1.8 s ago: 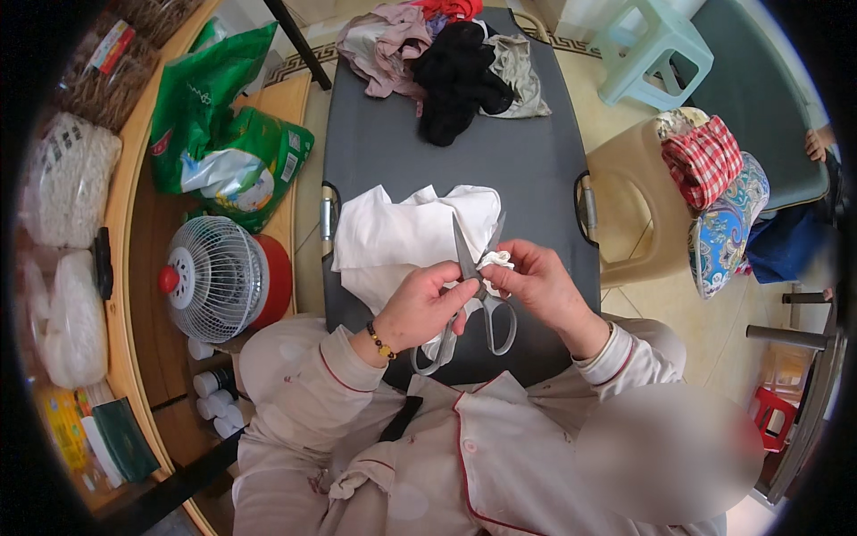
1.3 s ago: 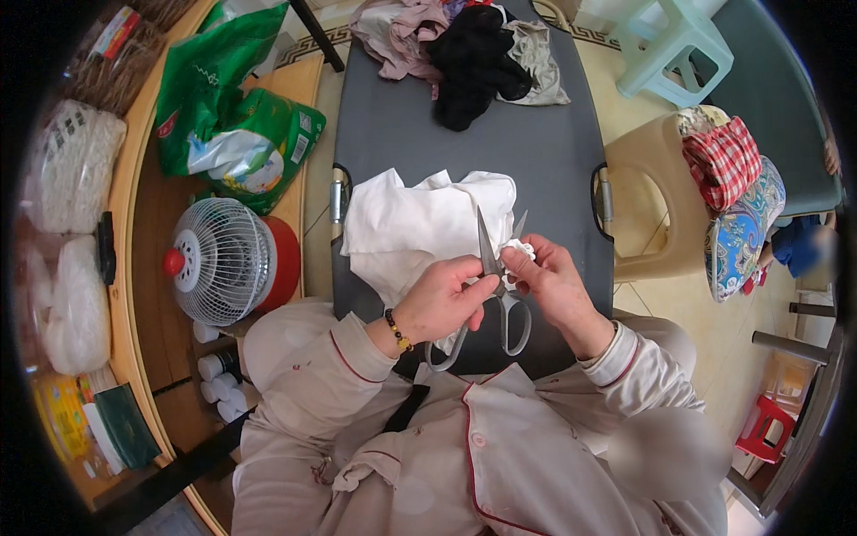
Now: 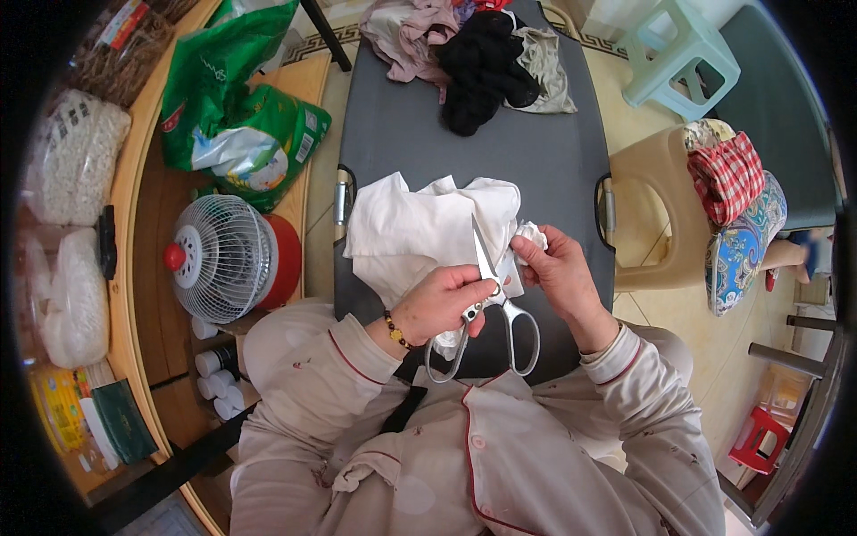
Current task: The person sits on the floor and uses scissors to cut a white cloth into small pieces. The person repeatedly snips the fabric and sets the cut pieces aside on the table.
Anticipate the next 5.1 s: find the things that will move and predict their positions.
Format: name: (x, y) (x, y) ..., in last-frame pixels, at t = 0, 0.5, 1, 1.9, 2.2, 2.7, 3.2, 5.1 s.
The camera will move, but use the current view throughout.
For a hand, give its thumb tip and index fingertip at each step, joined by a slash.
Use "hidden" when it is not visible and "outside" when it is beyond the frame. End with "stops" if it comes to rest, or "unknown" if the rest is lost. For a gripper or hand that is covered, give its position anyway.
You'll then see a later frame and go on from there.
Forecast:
silver scissors: (494, 291) (485, 292) (488, 299) (480, 289) (446, 238) (447, 225) (477, 251) (670, 213)
crumpled white tissue: (530, 240) (508, 266) (527, 245) (541, 221) (514, 253) hidden hidden hidden
left hand: (492, 283)/(506, 287) (487, 292)/(486, 306) (485, 290)/(482, 304) (476, 278)/(490, 285) (431, 223)/(460, 230) (431, 215)/(456, 221) (462, 238)/(490, 243) (487, 265)/(496, 246)
right hand: (514, 241)/(513, 245) (497, 270)/(499, 276) (516, 246)/(517, 247) (523, 227)/(525, 233) (503, 253)/(493, 256) (502, 267)/(504, 261) (496, 276)/(494, 254) (658, 261)/(627, 256)

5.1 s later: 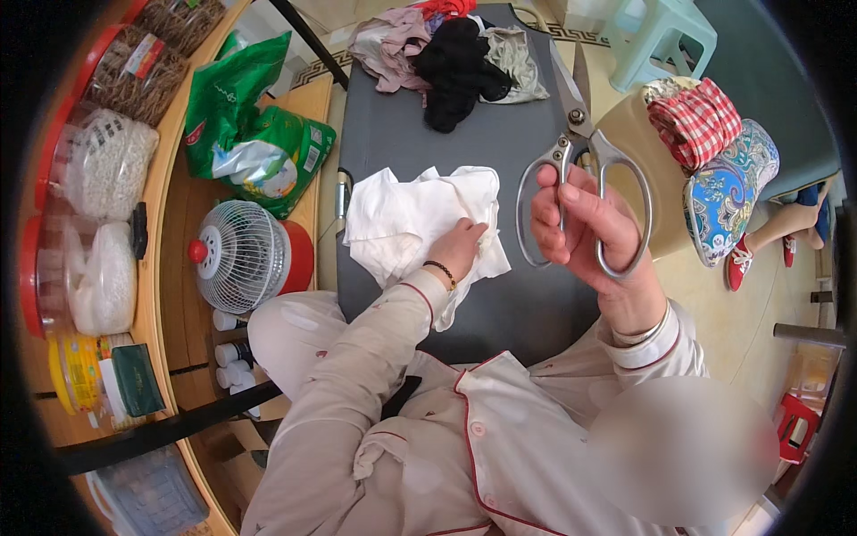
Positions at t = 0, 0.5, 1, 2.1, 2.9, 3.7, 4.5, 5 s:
silver scissors: (578, 134) (566, 142) (550, 146) (509, 213) (526, 191) (558, 152) (568, 170) (558, 192)
white cloth with gray print: (412, 225) (412, 225) (412, 225) (412, 225) (412, 225) (368, 102) (439, 221) (444, 221)
crumpled white tissue: hidden hidden hidden (233, 315) (144, 321) stops
left hand: (476, 246)/(484, 229) outside outside (228, 322)/(229, 312) (410, 245)/(410, 217) unknown
right hand: (577, 180)/(549, 183) (557, 174)/(544, 184) (541, 178)/(521, 183) (497, 238)/(503, 250) (510, 223)/(516, 233) (526, 171)/(532, 176) (547, 182)/(549, 188) (549, 213)/(570, 209)

